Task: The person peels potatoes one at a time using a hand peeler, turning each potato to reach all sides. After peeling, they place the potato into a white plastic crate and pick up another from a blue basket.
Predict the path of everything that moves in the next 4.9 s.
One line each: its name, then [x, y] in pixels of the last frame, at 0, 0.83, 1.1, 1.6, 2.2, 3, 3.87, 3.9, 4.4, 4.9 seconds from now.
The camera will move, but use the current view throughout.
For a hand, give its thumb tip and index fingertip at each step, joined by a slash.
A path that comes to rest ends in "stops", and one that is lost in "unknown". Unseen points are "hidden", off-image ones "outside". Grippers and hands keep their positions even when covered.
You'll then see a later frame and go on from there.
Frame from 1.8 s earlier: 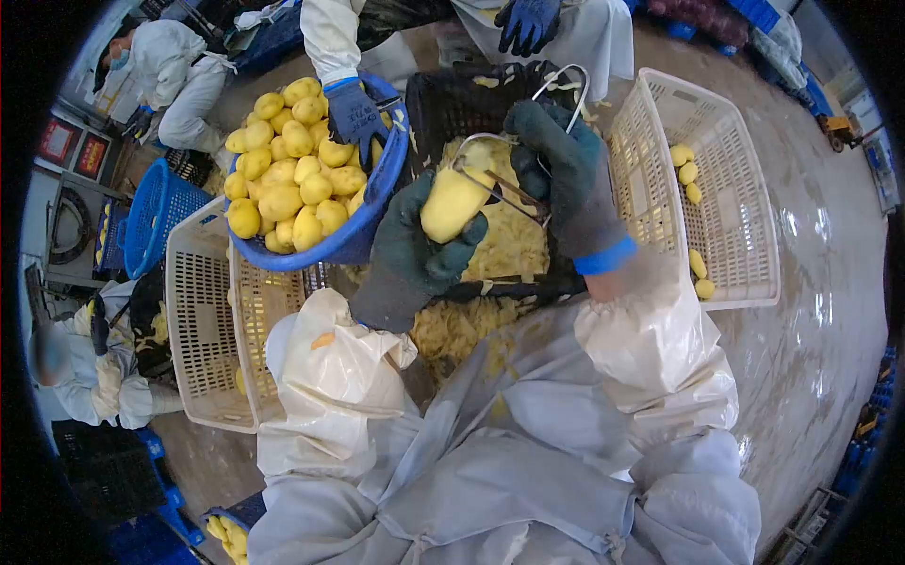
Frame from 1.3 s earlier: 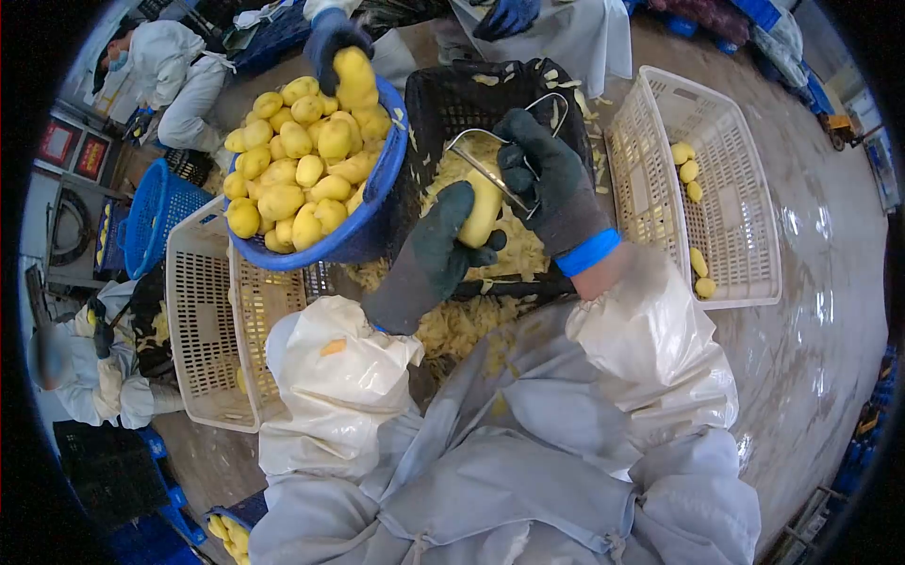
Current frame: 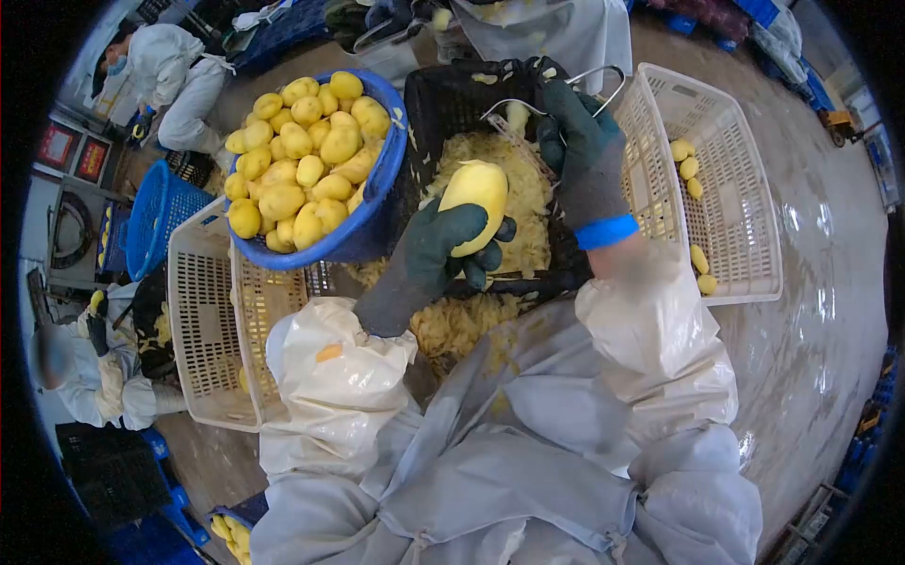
metal hand peeler: [552, 124] [555, 127] [512, 145] [560, 119] [493, 167] [531, 135] [515, 137] [542, 127] [530, 134] [549, 126]
large oval yellow potato: [474, 205] [469, 209] [468, 203] [451, 199] [456, 204] [460, 195] [447, 195] [447, 194] [468, 197] [458, 208]
left hand: [478, 213]/[494, 195] [463, 203]/[489, 188] [422, 170]/[483, 181] [404, 161]/[477, 175] [419, 191]/[472, 184] [469, 207]/[477, 183] [425, 180]/[477, 193] [427, 180]/[476, 192] [479, 224]/[472, 174] [457, 215]/[466, 212]
right hand: [547, 91]/[538, 107] [552, 100]/[547, 116] [531, 112]/[527, 128] [564, 86]/[555, 103] [490, 137]/[492, 145] [529, 103]/[524, 112] [524, 112]/[517, 124] [540, 104]/[532, 114] [546, 106]/[542, 116] [554, 94]/[544, 108]

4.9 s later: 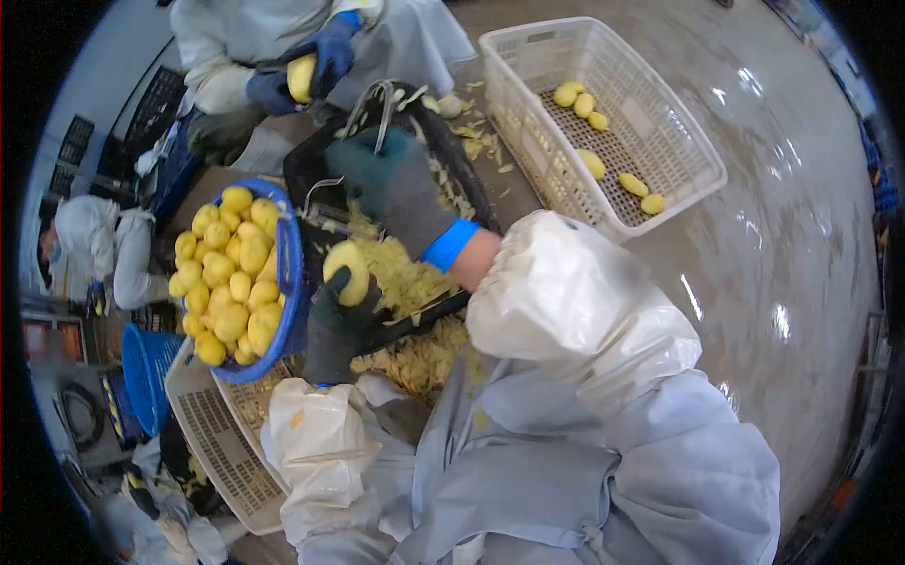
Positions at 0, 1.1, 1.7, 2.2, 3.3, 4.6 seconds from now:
metal hand peeler: [353, 177] [338, 189] [331, 206] [342, 194] [320, 200] [349, 180]
small round yellow potato: [240, 285] [240, 285] [235, 284] [212, 250] [305, 265] [304, 261]
left hand: [346, 279]/[357, 271] [208, 287]/[209, 286] [250, 279]/[236, 283] [204, 259]/[218, 238] [309, 283]/[308, 250] [280, 273]/[317, 246]
right hand: [338, 150]/[346, 162] [323, 156]/[334, 173] [319, 182]/[329, 193] [328, 161]/[333, 172] [308, 167]/[316, 181] [335, 147]/[341, 169]

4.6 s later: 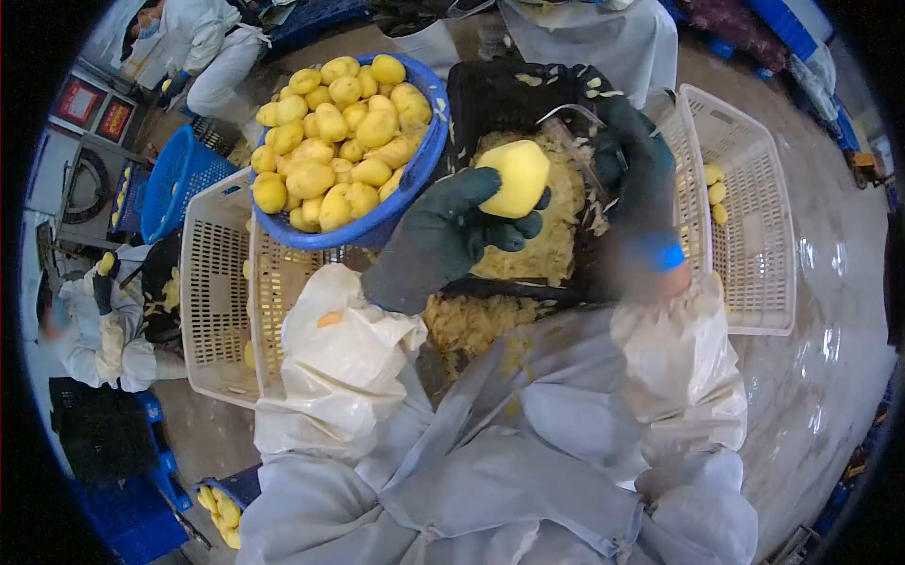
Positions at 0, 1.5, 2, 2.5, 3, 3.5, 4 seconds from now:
metal hand peeler: [601, 141] [590, 137] [566, 150] [576, 141] [590, 139] [565, 159] [559, 150]
small round yellow potato: [512, 178] [503, 185] [510, 190] [518, 186] [511, 184] [519, 188] [501, 194]
left hand: [485, 172]/[525, 172] [518, 210]/[505, 169] [520, 210]/[518, 176] [507, 189]/[527, 180] [518, 211]/[511, 165] [503, 188]/[514, 170] [472, 160]/[513, 178]
right hand: [610, 105]/[600, 126] [595, 112]/[588, 112] [586, 119]/[581, 134] [592, 114]/[584, 125] [598, 117]/[589, 126] [580, 126]/[569, 141] [565, 132]/[557, 142]

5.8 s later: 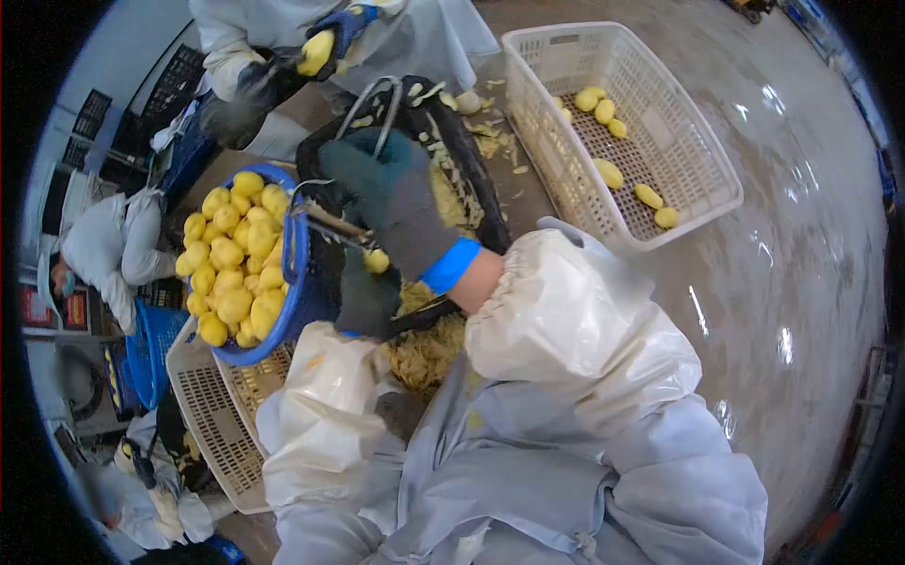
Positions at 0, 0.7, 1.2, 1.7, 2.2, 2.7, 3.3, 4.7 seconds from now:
metal hand peeler: [346, 177] [356, 162] [346, 186] [354, 175] [334, 197] [316, 227] [371, 154] [339, 198]
oblong yellow potato: [269, 302] [270, 285] [270, 275] [221, 249] [289, 257] [295, 263] [307, 266] [297, 265]
left hand: [366, 246]/[370, 237] [259, 236]/[267, 236] [282, 275]/[263, 262] [219, 245]/[230, 238] [294, 257]/[311, 232] [295, 271]/[320, 241] [331, 289]/[323, 237] [324, 283]/[321, 235]
right hand: [329, 150]/[336, 148] [347, 128]/[344, 128] [334, 157]/[340, 166] [345, 143]/[352, 159] [319, 180]/[326, 189] [301, 203]/[309, 212] [345, 145]/[353, 154] [333, 167]/[336, 176]

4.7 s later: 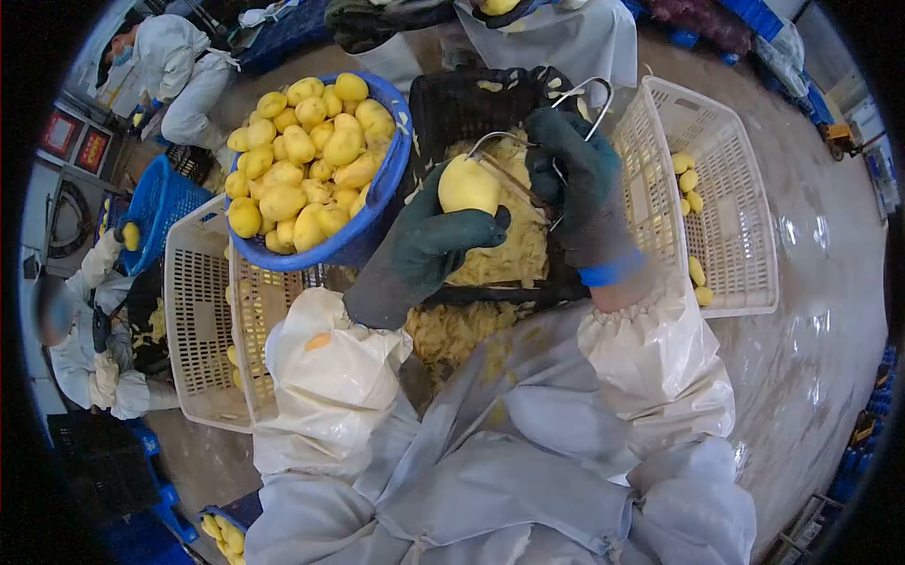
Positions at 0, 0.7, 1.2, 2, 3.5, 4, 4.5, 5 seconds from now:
metal hand peeler: [537, 150] [516, 169] [525, 161] [567, 146] [524, 147] [540, 141] [558, 141] [544, 148]
oblong yellow potato: [470, 191] [486, 205] [490, 185] [485, 195] [482, 202] [476, 204] [477, 206] [477, 196]
left hand: [487, 223]/[485, 173] [519, 248]/[481, 176] [494, 218]/[488, 185] [462, 200]/[494, 191] [499, 230]/[480, 194] [503, 235]/[498, 224] [498, 219]/[515, 215] [485, 197]/[498, 187]
right hand: [553, 120]/[542, 128] [530, 136]/[522, 152] [536, 135]/[523, 143] [556, 120]/[548, 131] [540, 118]/[537, 135] [555, 117]/[544, 128] [563, 109]/[554, 120] [549, 119]/[550, 137]

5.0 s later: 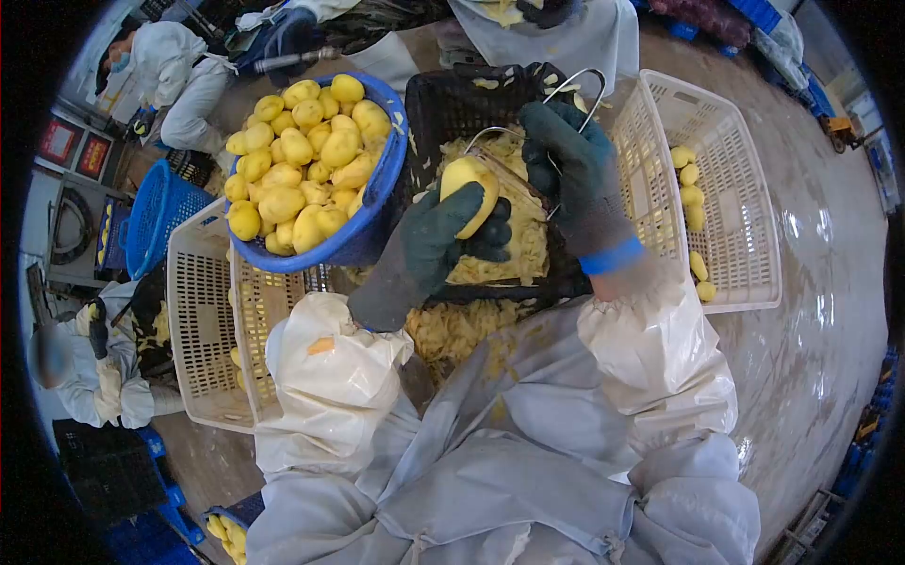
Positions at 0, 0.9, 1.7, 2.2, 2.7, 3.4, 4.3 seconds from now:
metal hand peeler: [533, 144] [531, 143] [550, 137] [523, 154] [529, 143] [560, 134] [553, 139]
left hand: [475, 195]/[489, 185] [475, 197]/[496, 201] [455, 194]/[488, 192] [479, 218]/[492, 177] [488, 221]/[489, 192] [452, 188]/[475, 185] [432, 171]/[463, 184]
right hand: [537, 115]/[539, 133] [533, 112]/[527, 123] [551, 110]/[545, 118] [534, 122]/[526, 132] [536, 120]/[531, 133] [556, 109]/[544, 115] [553, 106]/[546, 116]

